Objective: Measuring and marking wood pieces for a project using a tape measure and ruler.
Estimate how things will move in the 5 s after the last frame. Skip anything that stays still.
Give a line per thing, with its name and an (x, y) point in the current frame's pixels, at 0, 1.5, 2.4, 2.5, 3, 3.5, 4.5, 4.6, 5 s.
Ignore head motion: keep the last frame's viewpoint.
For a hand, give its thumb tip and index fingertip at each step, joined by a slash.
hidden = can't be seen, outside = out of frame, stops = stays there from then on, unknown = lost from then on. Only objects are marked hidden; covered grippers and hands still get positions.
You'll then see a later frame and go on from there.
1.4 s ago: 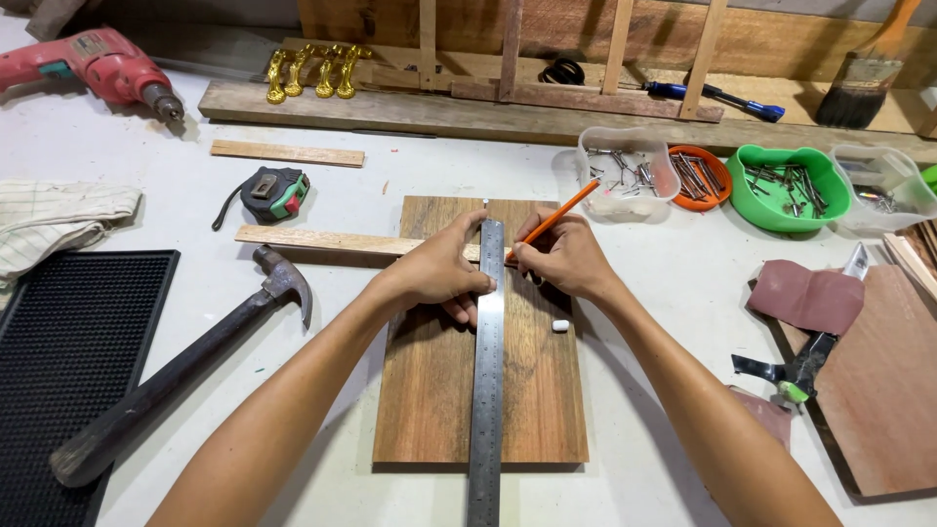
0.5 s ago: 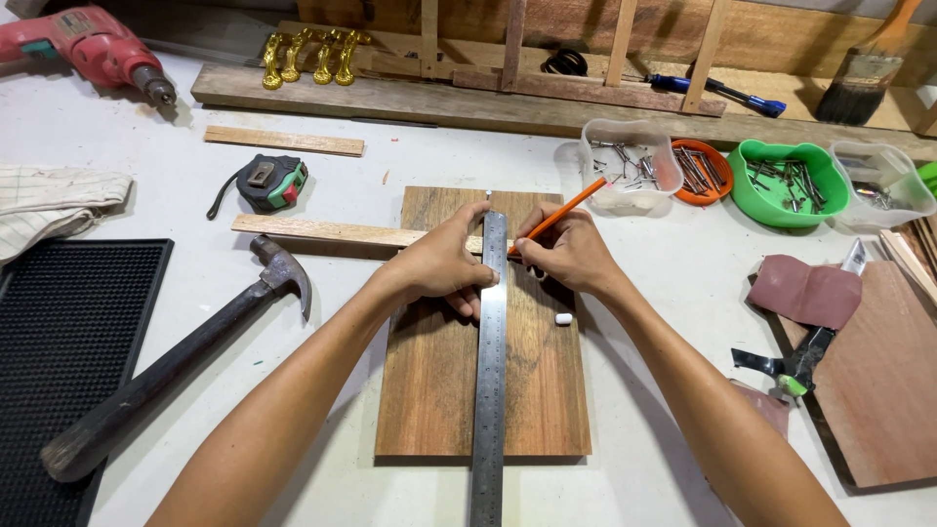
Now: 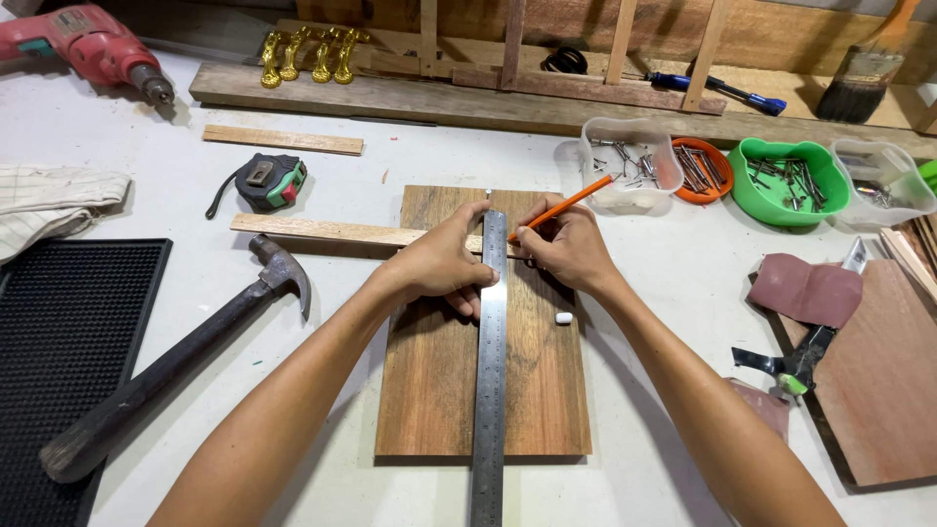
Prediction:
steel ruler: (490, 353) (452, 449) (528, 387) (514, 335) (453, 258) (451, 252) (455, 248) (457, 249) (535, 293)
orange pencil: (564, 206) (498, 308) stops
long pale wood strip: (372, 236) (397, 257) (397, 257) (397, 257) (397, 257) (413, 259) (416, 263) stops
left hand: (489, 275)/(476, 202) (439, 342)/(405, 224) (621, 341)/(623, 311) (584, 317)/(594, 282) (516, 268)/(523, 249) (515, 259)/(522, 246) (516, 251)/(523, 241) (518, 255)/(530, 243) (601, 267)/(612, 254)
right hand: (519, 230)/(525, 230) (554, 313)/(551, 302) (694, 260)/(688, 251) (668, 247)/(659, 253) (608, 248)/(604, 252) (595, 273)/(591, 266) (591, 283)/(587, 268) (595, 289)/(592, 260) (656, 283)/(660, 255)

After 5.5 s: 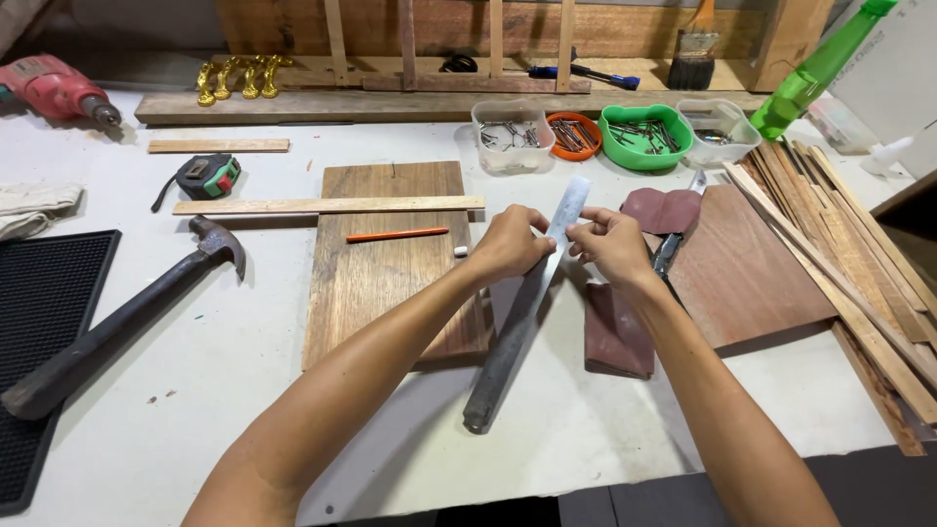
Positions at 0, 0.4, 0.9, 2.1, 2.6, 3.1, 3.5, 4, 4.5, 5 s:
steel ruler: (530, 296) (531, 308) (506, 299) stops
long pale wood strip: (329, 206) (329, 206) (321, 211) outside outside outside outside outside outside hidden
left hand: (554, 243)/(547, 235) (545, 260)/(529, 257) (396, 218)/(399, 202) (20, 275)/(18, 251) outside (10, 283)/outside (1, 297)/(12, 286) (23, 276)/(30, 275) (235, 230)/(232, 179) (505, 236)/(519, 202)
right hand: (570, 226)/(569, 214) (560, 248)/(567, 227) (444, 212)/(441, 193) (99, 190)/(105, 188) (13, 297)/(1, 232) (38, 322)/(38, 232) (40, 318)/(43, 235) (119, 269)/(112, 222) (314, 259)/(306, 198) (553, 283)/(563, 223)

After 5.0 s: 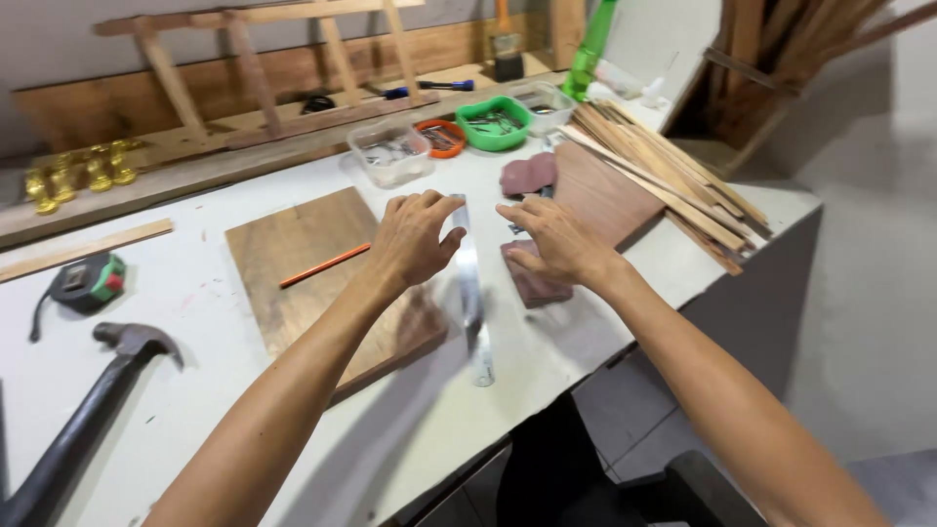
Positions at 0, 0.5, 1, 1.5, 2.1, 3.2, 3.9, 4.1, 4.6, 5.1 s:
brown wood strip: hidden hidden hidden hidden (719, 153) (722, 143) (660, 145) (625, 152) (479, 167) (309, 235)
left hand: (461, 233)/(462, 203) (581, 247)/(592, 225) (633, 216)/(636, 203) (680, 169)/(684, 159) (697, 136)/(713, 131) (719, 137)/(714, 129) (648, 150)/(645, 139) (615, 157)/(614, 140) (470, 183)/(460, 170) (310, 254)/(283, 233)
right hand: (510, 256)/(500, 208) (652, 280)/(652, 236) (724, 240)/(725, 202) (746, 196)/(746, 166) (739, 174)/(741, 170) (737, 163)/(748, 146) (678, 163)/(684, 145) (645, 167)/(646, 149) (510, 175)/(503, 159) (338, 236)/(326, 218)

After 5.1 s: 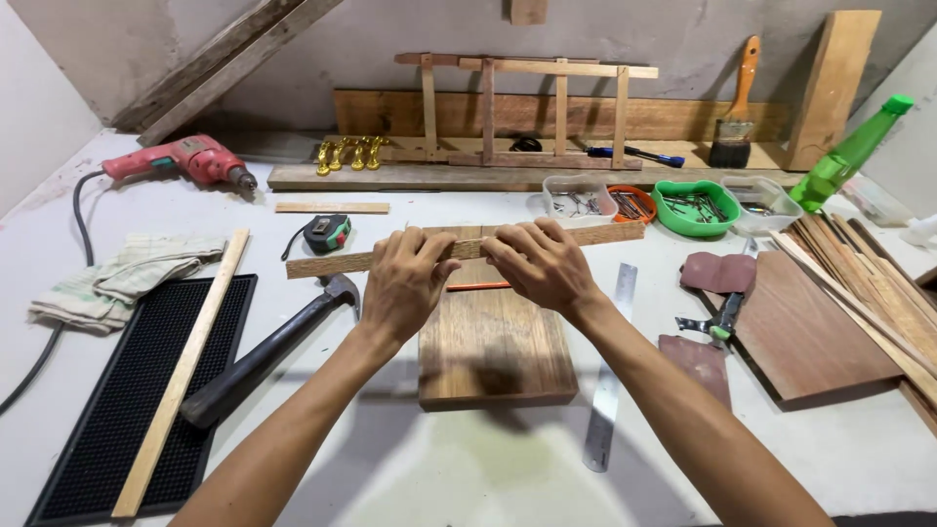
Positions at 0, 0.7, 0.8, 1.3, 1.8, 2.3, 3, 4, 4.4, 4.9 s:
brown wood strip: (468, 249) (374, 279) (397, 277) (489, 276) (549, 272) (575, 270) (492, 246) (479, 256) stops
left hand: (463, 264)/(450, 240) (369, 292)/(359, 276) (390, 287)/(382, 275) (442, 286)/(429, 269) (503, 287)/(489, 266) (459, 290)/(449, 268) (425, 257)/(428, 237) (440, 264)/(443, 255) (430, 280)/(427, 255) (325, 250)/(308, 211)
right hand: (490, 258)/(487, 240) (420, 284)/(413, 265) (441, 283)/(440, 268) (539, 289)/(542, 272) (517, 280)/(521, 257) (547, 279)/(550, 260) (499, 261)/(501, 242) (486, 260)/(492, 257) (494, 261)/(505, 261) (350, 230)/(346, 204)

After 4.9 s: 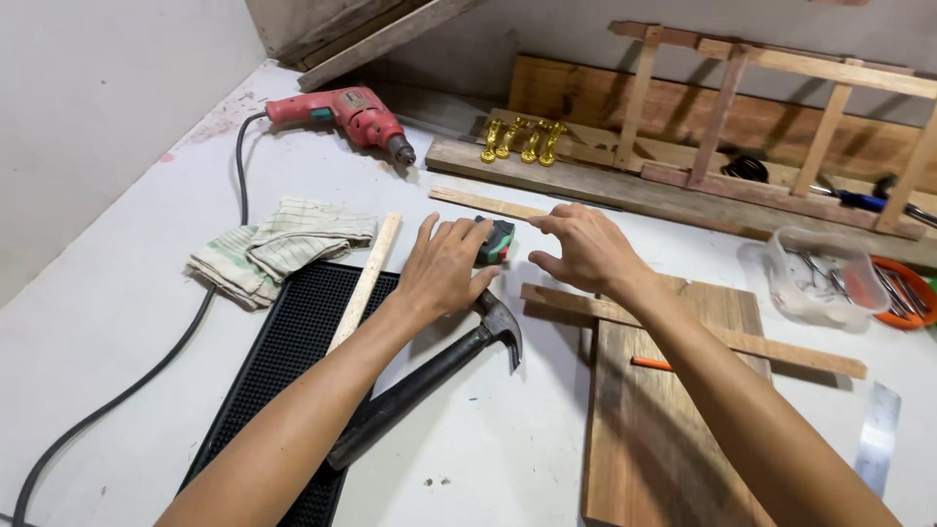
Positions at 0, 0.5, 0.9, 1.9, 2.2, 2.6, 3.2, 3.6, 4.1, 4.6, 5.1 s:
black and green tape measure: (493, 242) (488, 236) (495, 232) (757, 405) outside outside (923, 451) (738, 341) (715, 297) (711, 290) (729, 293)
left hand: (495, 274)/(487, 223) (493, 262)/(483, 213) (502, 262)/(497, 199) (773, 440)/(788, 388) outside outside outside (801, 379)/(773, 354) (763, 312)/(747, 308) (753, 299)/(731, 297) (777, 296)/(741, 305)
right hand: (533, 258)/(532, 222) (511, 240)/(504, 224) (519, 236)/(518, 216) (783, 418)/(787, 393) outside outside outside (915, 384)/(912, 383) (843, 334)/(845, 334) (831, 322)/(817, 322) (809, 315)/(803, 309)

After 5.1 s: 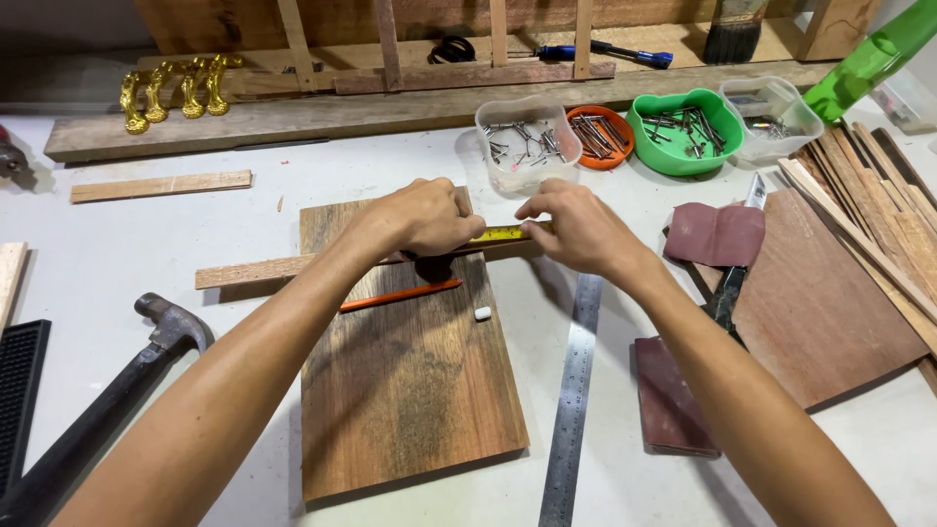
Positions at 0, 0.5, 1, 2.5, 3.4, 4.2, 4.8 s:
orange pencil: (400, 296) (400, 296) (400, 296) (400, 296) (400, 296) (428, 290) (467, 199)
brown wood strip: (388, 259) (378, 265) (322, 265) (302, 294) stops
black and green tape measure: (444, 231) (397, 244) (324, 248) (294, 277) (303, 282) (285, 276) (285, 276)
left hand: (478, 223)/(462, 239) (427, 244)/(419, 244) (351, 248)/(354, 244) (331, 245)/(311, 264) (359, 296)/(339, 256) (403, 283)/(393, 281) (394, 271)/(384, 277)
right hand: (523, 227)/(521, 221) (509, 237)/(512, 232) (456, 238)/(464, 233) (444, 265)/(449, 260) (437, 272)/(434, 249) (479, 284)/(479, 273) (448, 238)/(448, 230)

